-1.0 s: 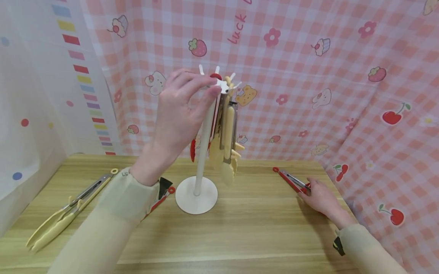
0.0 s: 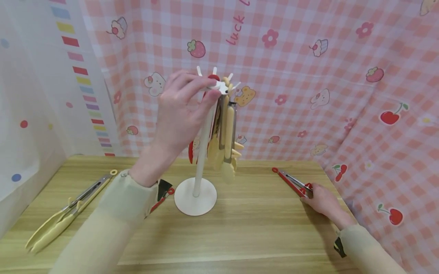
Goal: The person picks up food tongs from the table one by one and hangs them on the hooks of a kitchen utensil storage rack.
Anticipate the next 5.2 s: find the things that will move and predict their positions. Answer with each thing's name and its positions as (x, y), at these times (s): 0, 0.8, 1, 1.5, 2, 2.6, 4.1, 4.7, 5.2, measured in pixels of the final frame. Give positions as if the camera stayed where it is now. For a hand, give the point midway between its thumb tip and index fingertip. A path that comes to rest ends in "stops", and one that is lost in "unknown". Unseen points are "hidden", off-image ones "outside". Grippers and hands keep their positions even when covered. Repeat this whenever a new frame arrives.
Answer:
red silicone-tipped steel tongs: (299, 189) (300, 188) (299, 188) (292, 180) (286, 171) (283, 165) (279, 155) (276, 151) (270, 150)
left hand: (216, 90) (205, 88) (206, 90) (211, 89) stops
right hand: (301, 192) (299, 193) (298, 193) (291, 184) (284, 177) (281, 172) (277, 162) (273, 162) (268, 162)

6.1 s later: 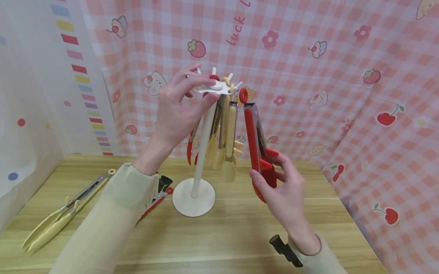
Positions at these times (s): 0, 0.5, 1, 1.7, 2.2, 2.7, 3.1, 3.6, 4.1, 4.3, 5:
red silicone-tipped steel tongs: (257, 146) (253, 145) (251, 144) (249, 143) (246, 144) (242, 147) (240, 148) (235, 150) (231, 149) (230, 149) (227, 147)
right hand: (256, 160) (253, 158) (251, 157) (250, 157) (247, 157) (244, 159) (240, 160) (234, 160) (229, 159) (228, 159) (225, 157)

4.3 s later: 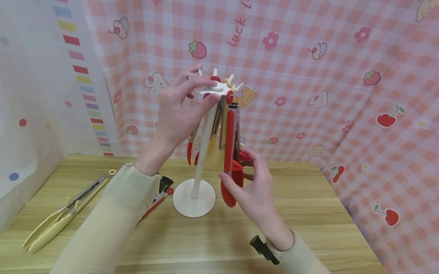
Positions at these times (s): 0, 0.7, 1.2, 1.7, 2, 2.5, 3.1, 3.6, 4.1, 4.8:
red silicone-tipped steel tongs: (230, 149) (228, 148) (226, 147) (225, 146) (224, 146) (223, 144) stops
left hand: (216, 92) (216, 91) (216, 92) (216, 92) (216, 92) (216, 92) (216, 92) (206, 87) (187, 102) (169, 139)
right hand: (228, 159) (226, 158) (224, 157) (223, 156) (223, 156) (222, 156) (223, 155) (229, 149) (236, 133) (238, 105)

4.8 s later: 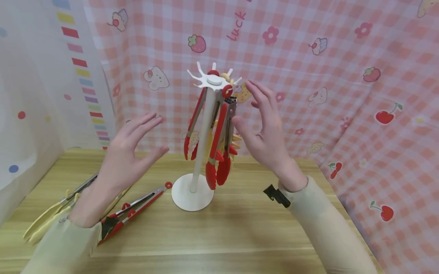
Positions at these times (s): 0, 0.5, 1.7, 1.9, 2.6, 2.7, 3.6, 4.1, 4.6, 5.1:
red silicone-tipped steel tongs: (132, 212) (132, 212) (132, 212) (132, 212) (135, 207) (135, 207) (134, 209) (134, 209) (134, 209) (133, 203)
left hand: (167, 133) (158, 154) (155, 176) (156, 182) (152, 197) (152, 198) (147, 204) (146, 203) (145, 204) (144, 197)
right hand: (237, 101) (228, 88) (220, 88) stops

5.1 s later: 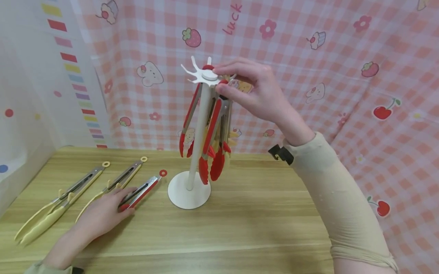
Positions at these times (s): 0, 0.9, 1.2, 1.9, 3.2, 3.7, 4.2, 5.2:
red silicone-tipped steel tongs: (128, 203) (133, 184) (134, 179) (136, 167) (153, 144) (165, 138) (172, 133) (177, 132)
left hand: (140, 197) (142, 177) (142, 174) (142, 167) (157, 150) (167, 144) (173, 139) (179, 138)
right hand: (216, 84) (221, 82) (220, 82) (216, 82) (210, 80) (212, 75) (211, 79) (211, 80)

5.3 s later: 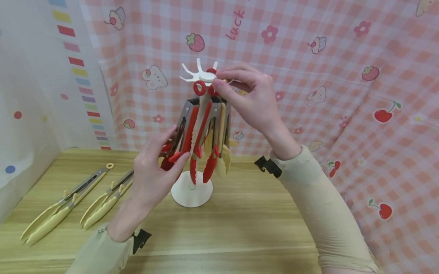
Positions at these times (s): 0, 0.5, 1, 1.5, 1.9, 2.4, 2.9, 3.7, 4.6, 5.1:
left hand: (184, 140) (184, 141) (187, 141) (188, 141) (189, 141) (189, 140) (188, 141) (177, 146) (160, 151) (155, 162)

